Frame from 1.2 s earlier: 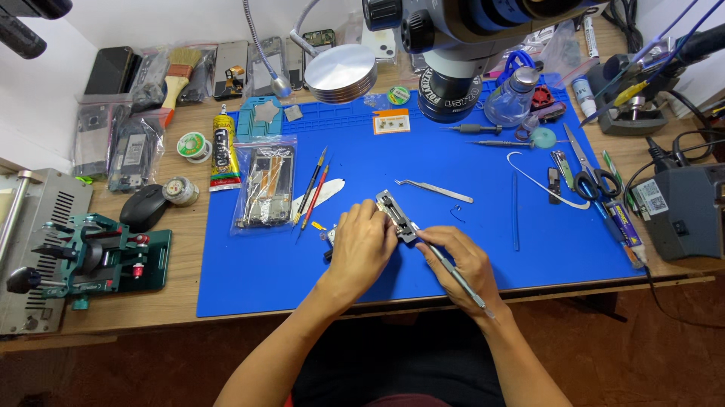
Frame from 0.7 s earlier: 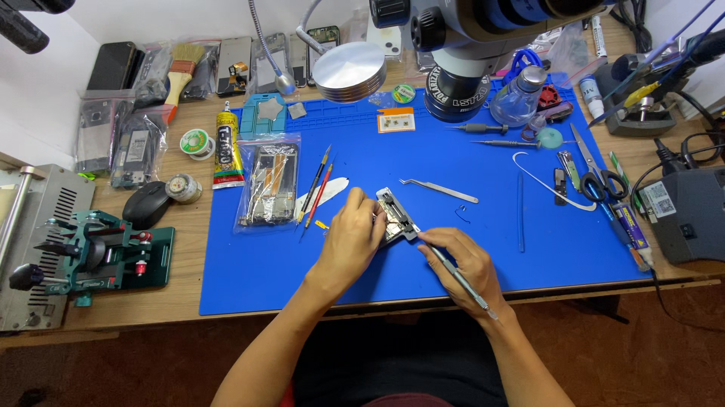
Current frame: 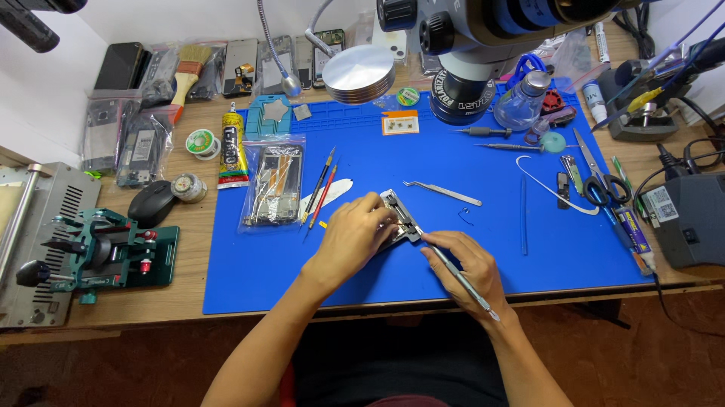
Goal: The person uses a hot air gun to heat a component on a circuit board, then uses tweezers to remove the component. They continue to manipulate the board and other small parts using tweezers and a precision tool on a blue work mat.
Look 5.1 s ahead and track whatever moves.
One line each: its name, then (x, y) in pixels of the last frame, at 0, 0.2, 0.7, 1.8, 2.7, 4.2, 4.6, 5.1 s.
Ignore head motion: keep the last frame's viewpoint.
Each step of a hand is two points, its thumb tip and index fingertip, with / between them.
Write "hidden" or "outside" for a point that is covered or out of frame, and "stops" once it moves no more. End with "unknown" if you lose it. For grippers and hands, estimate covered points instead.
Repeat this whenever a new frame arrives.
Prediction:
metal circuit board holder with board: (397, 224) (396, 223) (393, 222) (374, 231) (374, 231) (374, 227) (378, 227) (398, 220)
silver precision knife tool: (461, 279) (457, 280) (455, 277) (459, 269) (473, 198) (462, 188) (460, 194) (464, 195)
left hand: (393, 227)/(390, 219) (393, 222)/(388, 219) (385, 209)/(380, 211) (305, 258)/(312, 252) (368, 265)/(339, 219) (365, 265)/(339, 218) (367, 244)/(358, 223) (396, 222)/(388, 221)
right hand: (426, 250)/(423, 239) (424, 249)/(419, 237) (421, 249)/(416, 235) (430, 243)/(425, 231) (424, 202)/(420, 204) (416, 200)/(413, 208) (418, 206)/(413, 208) (420, 208)/(413, 210)

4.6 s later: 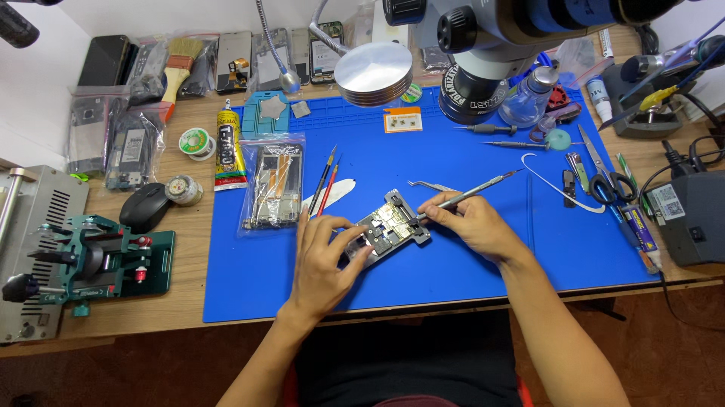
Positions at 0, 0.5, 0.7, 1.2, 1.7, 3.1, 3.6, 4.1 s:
metal circuit board holder with board: (384, 230) (404, 222) (404, 221) (383, 233) (383, 233) (413, 237) (395, 231) (392, 222)
silver precision knife tool: (468, 194) (472, 196) (473, 196) (484, 201) (490, 229) (484, 277) (463, 285) (452, 276)
left hand: (373, 247)/(364, 226) (401, 224)/(393, 222) (403, 225)/(395, 225) (335, 257)/(330, 260) (298, 261)/(292, 259) (429, 294)/(375, 210) (385, 279)/(363, 214) (377, 268)/(365, 245)
right hand: (425, 207)/(419, 209) (427, 209)/(419, 211) (435, 203)/(427, 206) (441, 203)/(434, 207) (451, 206)/(440, 198) (457, 257)/(453, 239) (435, 265)/(432, 248) (424, 257)/(426, 240)

